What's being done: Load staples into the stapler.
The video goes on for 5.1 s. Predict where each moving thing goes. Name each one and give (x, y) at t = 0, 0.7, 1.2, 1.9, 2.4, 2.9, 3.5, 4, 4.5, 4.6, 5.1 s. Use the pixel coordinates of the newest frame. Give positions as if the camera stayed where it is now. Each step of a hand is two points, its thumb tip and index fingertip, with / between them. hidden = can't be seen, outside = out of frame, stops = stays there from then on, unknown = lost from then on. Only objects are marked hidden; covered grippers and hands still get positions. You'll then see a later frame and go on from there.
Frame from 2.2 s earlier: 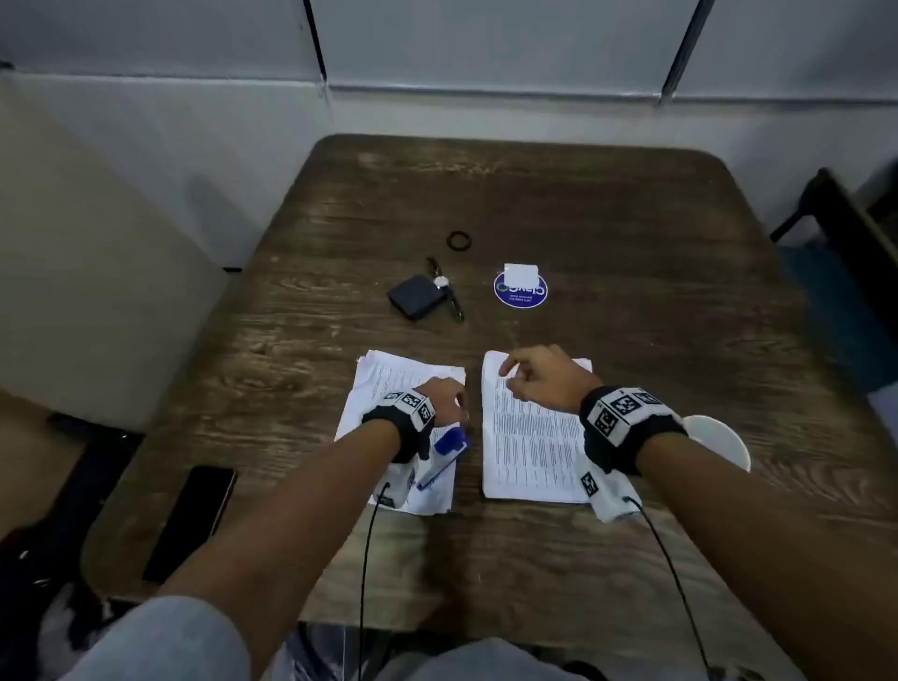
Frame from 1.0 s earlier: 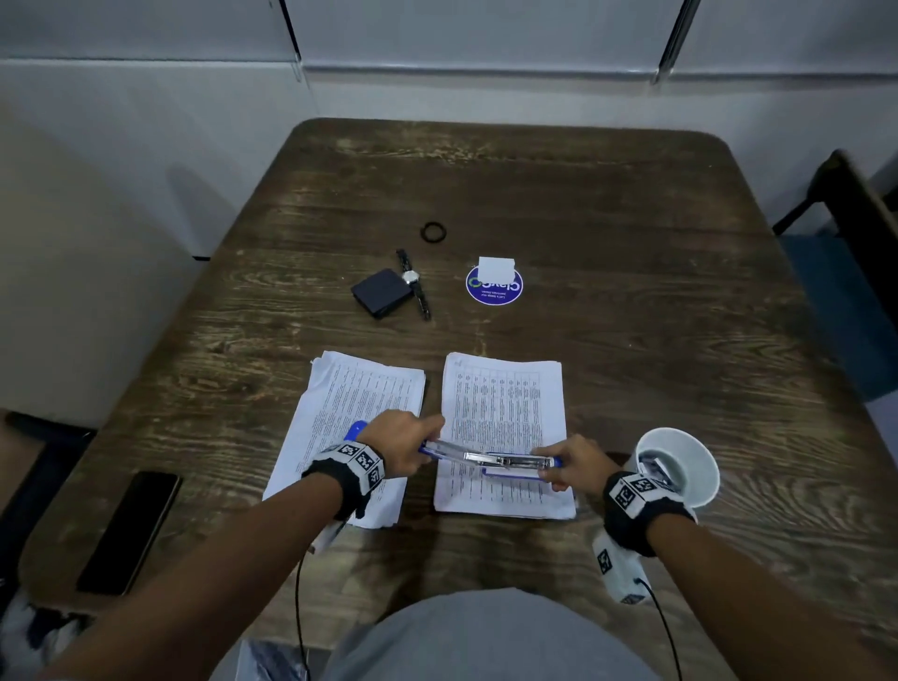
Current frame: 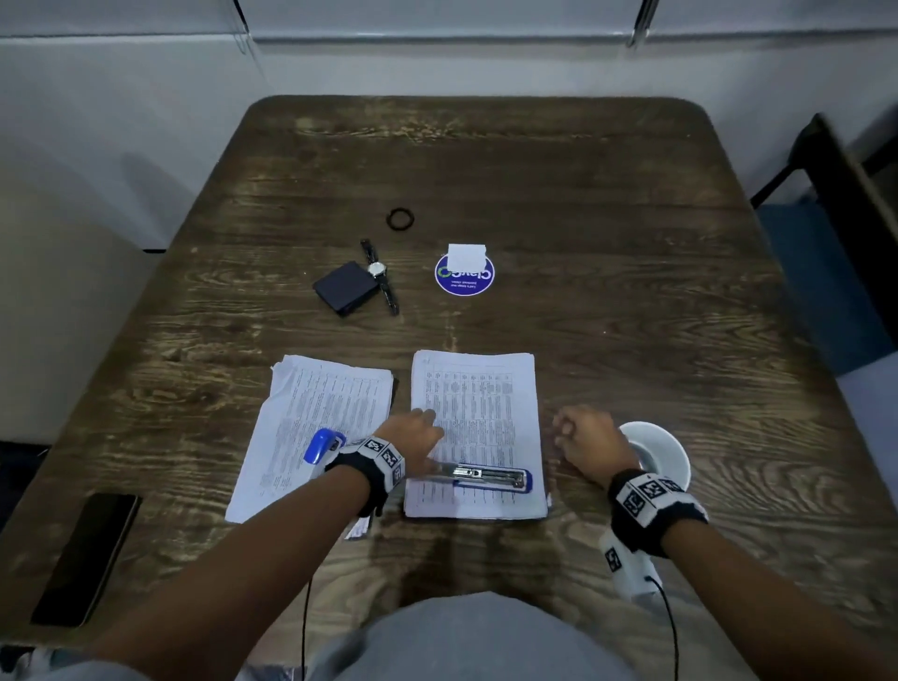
blue and white stapler: (484, 477) (493, 478) (502, 481) (499, 478) (502, 478) (507, 477) (470, 473) (465, 476) (470, 479) (472, 480) (467, 461)
left hand: (439, 464)/(436, 434) (471, 462)/(475, 452) (495, 464)/(502, 438) (492, 471)/(482, 465) (486, 467)/(487, 463) (496, 476)/(502, 459) (401, 433)/(400, 416) (393, 480)/(406, 441) (421, 469)/(412, 458) (437, 474)/(426, 461) (449, 445)/(439, 423)
right hand: (563, 442)/(555, 434) (645, 461)/(642, 451) (521, 460)/(519, 452) (531, 473)/(527, 466) (536, 480)/(525, 469) (535, 478)/(524, 471) (513, 469)/(516, 472) (509, 484)/(511, 489) (505, 486)/(504, 477) (503, 491)/(501, 473) (490, 460)/(482, 441)

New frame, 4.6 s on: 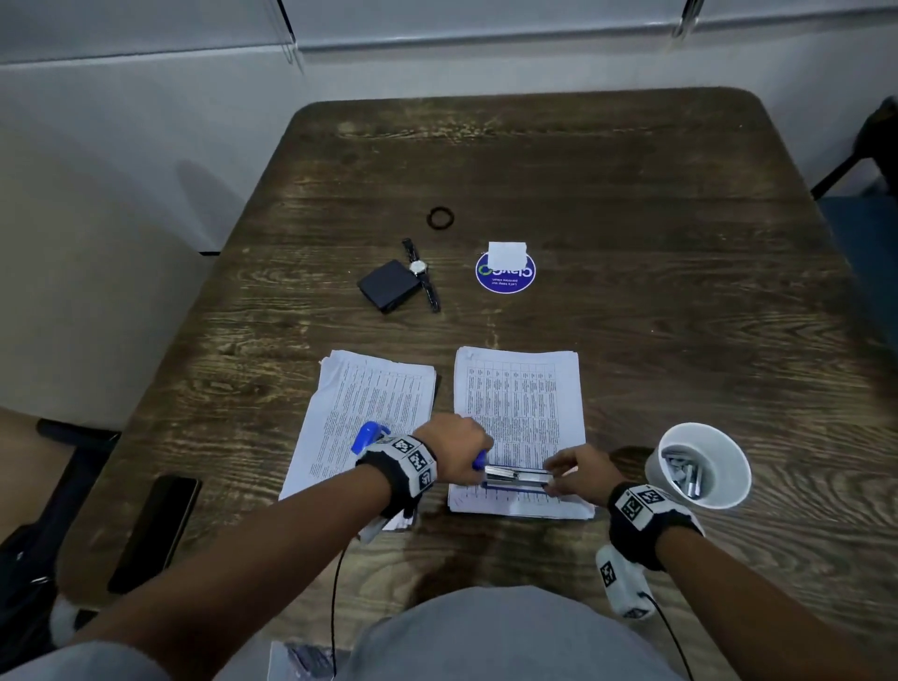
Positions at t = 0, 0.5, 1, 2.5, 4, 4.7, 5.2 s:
blue and white stapler: (514, 477) (507, 459) (515, 456) stops
blue and white stapler: (368, 440) (368, 440) (415, 446) (538, 521) (563, 514) stops
left hand: (481, 469)/(470, 457) (492, 442)/(481, 420) (405, 451)/(406, 430) (470, 509)/(497, 488) (516, 512)/(542, 497) (512, 508)/(526, 494) (509, 508)/(521, 496)
right hand: (547, 489)/(544, 471) (533, 458)/(525, 438) (549, 435)/(536, 420) (591, 515)/(588, 507) (697, 471)/(689, 455) (703, 476)/(697, 467) (696, 477)/(691, 465)

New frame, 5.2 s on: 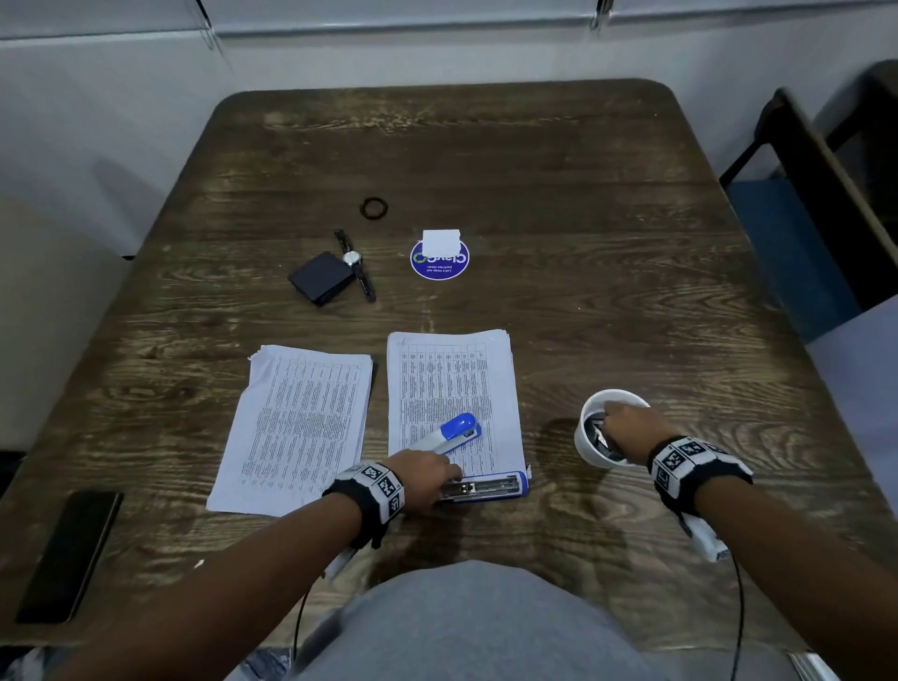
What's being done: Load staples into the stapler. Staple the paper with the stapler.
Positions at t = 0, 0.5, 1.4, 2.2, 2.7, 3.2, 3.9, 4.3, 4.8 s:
blue and white stapler: (485, 487) (487, 488) (492, 488) (495, 485) (498, 487) (485, 491) (478, 486) (479, 501) (399, 484)
strip of metal staples: hidden (602, 428) (487, 466) hidden hidden hidden hidden hidden hidden
left hand: (445, 487)/(457, 475) (460, 468)/(473, 461) (481, 469)/(466, 465) (472, 486)/(463, 481) (477, 484)/(473, 474) (453, 505)/(457, 474) (482, 493)/(474, 463) (457, 488)/(469, 470) (390, 496)/(395, 466)
right hand: (617, 440)/(614, 430) (612, 433)/(598, 431) (493, 471)/(494, 465) (523, 487)/(509, 480) (519, 490)/(508, 479) (508, 489)/(505, 480) (510, 496)/(507, 490) (540, 482)/(532, 487) (497, 452)/(515, 444)

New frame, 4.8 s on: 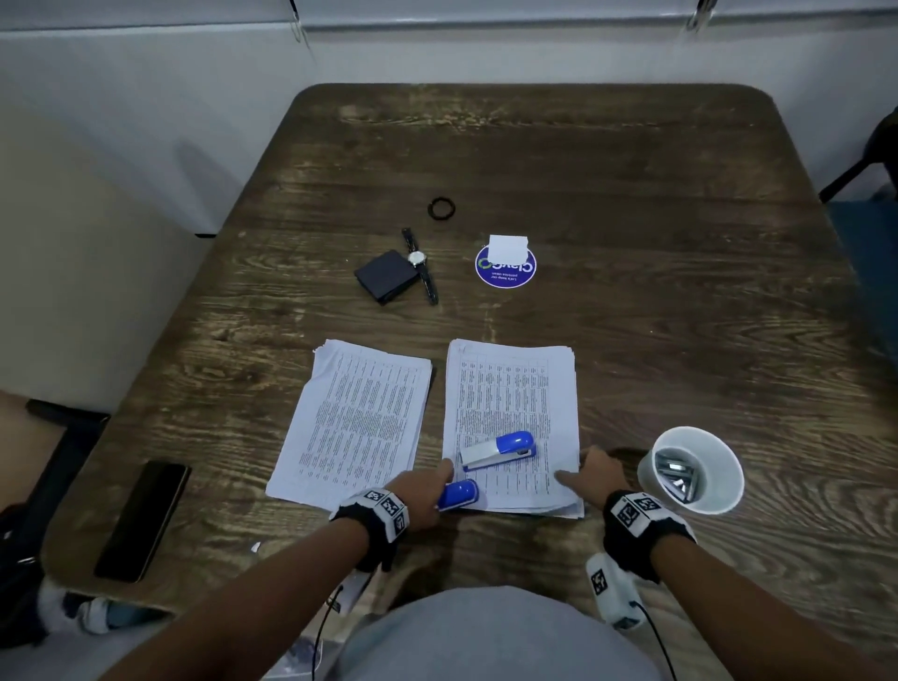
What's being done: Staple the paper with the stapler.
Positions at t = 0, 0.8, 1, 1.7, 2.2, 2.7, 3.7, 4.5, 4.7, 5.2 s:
blue and white stapler: (452, 496) (430, 459) (436, 444) (465, 408) (480, 404) (386, 423) (366, 440) stops
set of printed paper sheets: (512, 423) (538, 390) (561, 319) (560, 324) (541, 345) (533, 368) (530, 407) (560, 463) (561, 463) (560, 439)
left hand: (441, 507)/(448, 476) (424, 480)/(429, 457) (448, 467)/(443, 449) (461, 363)/(450, 404) (456, 394)/(450, 377) (409, 418)/(373, 414) (486, 441)/(493, 440) (516, 400)/(513, 409) (518, 398)/(515, 406) (480, 346)/(468, 344)
right hand: (554, 476)/(573, 469) (636, 409)/(624, 390) (664, 352)/(664, 342) (662, 371)/(657, 352) (640, 384)/(631, 367) (627, 404)/(618, 386) (610, 407)/(618, 383) (558, 397)/(570, 359) (560, 396)/(571, 359) (569, 381)/(586, 376)

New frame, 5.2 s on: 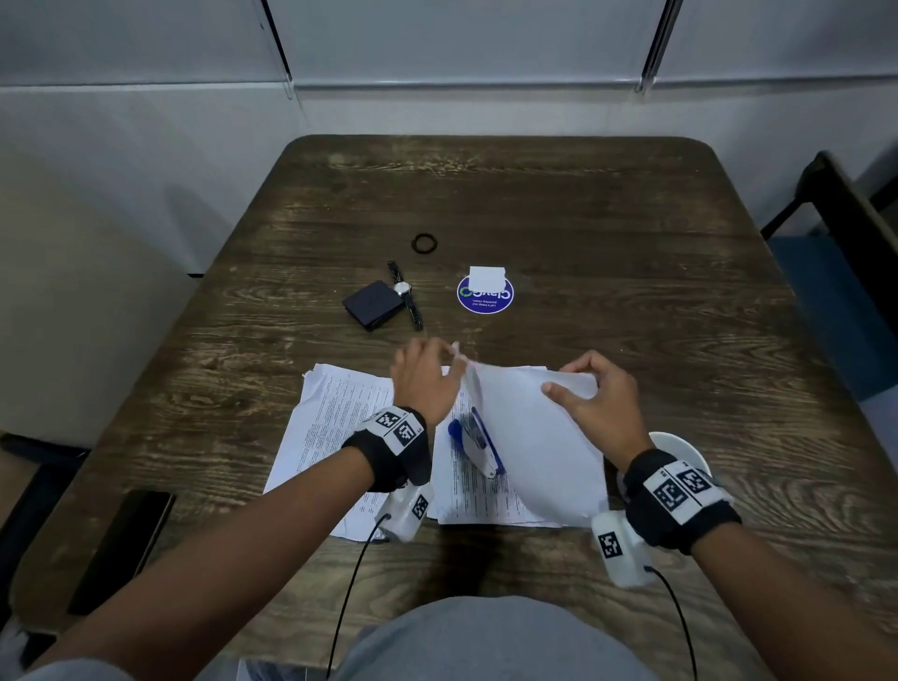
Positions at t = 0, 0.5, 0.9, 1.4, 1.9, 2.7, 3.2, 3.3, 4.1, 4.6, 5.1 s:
blue and white stapler: (477, 444) (484, 428) (487, 420) (490, 413) (494, 427) (483, 454) (477, 453) (472, 447) (467, 464) (475, 456) (446, 463)
set of printed paper sheets: (540, 441) (507, 432) (535, 397) (611, 407) (604, 402) (577, 413) (573, 404) (568, 402) (566, 422) (557, 422) (594, 429)
left hand: (464, 359)/(453, 358) (477, 431)/(488, 410) (485, 381)/(488, 370) (510, 438)/(475, 451) (485, 469)/(470, 450) (474, 468)/(462, 434) (479, 492)/(484, 469) (486, 484)/(481, 464) (485, 399)/(490, 458) (477, 435)/(467, 441) (478, 438)/(454, 460)
right hand: (545, 385)/(561, 380) (489, 506)/(486, 474) (571, 409)/(587, 392) (626, 390)/(638, 369) (611, 385)/(618, 368) (607, 399)/(607, 373) (609, 390)/(605, 362) (614, 388)/(609, 359) (618, 409)/(613, 378) (611, 413)/(606, 377) (606, 411)/(609, 381)

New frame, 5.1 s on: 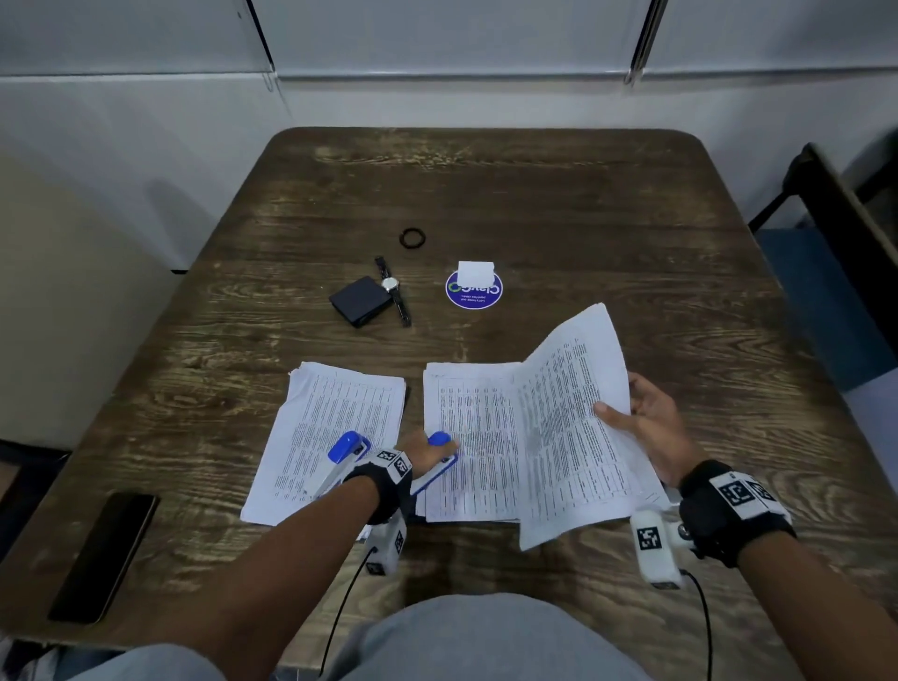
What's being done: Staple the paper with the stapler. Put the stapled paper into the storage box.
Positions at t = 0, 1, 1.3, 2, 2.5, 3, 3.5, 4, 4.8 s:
set of printed paper sheets: (581, 425) (532, 436) (536, 465) (498, 490) (497, 474) (371, 445) outside outside (223, 669)
left hand: (466, 435)/(442, 457) (503, 396)/(492, 396) (510, 381)/(501, 391) (513, 397)/(503, 405) (499, 396)/(489, 398) (413, 511)/(336, 441) outside outside outside/(240, 680)
right hand: (592, 408)/(596, 376) (598, 363)/(567, 372) (548, 387)/(567, 340) (527, 405)/(532, 346) (527, 407)/(530, 405) (368, 424)/(344, 376) (163, 673)/(128, 645) (163, 658)/(127, 656) (160, 641)/(129, 647)

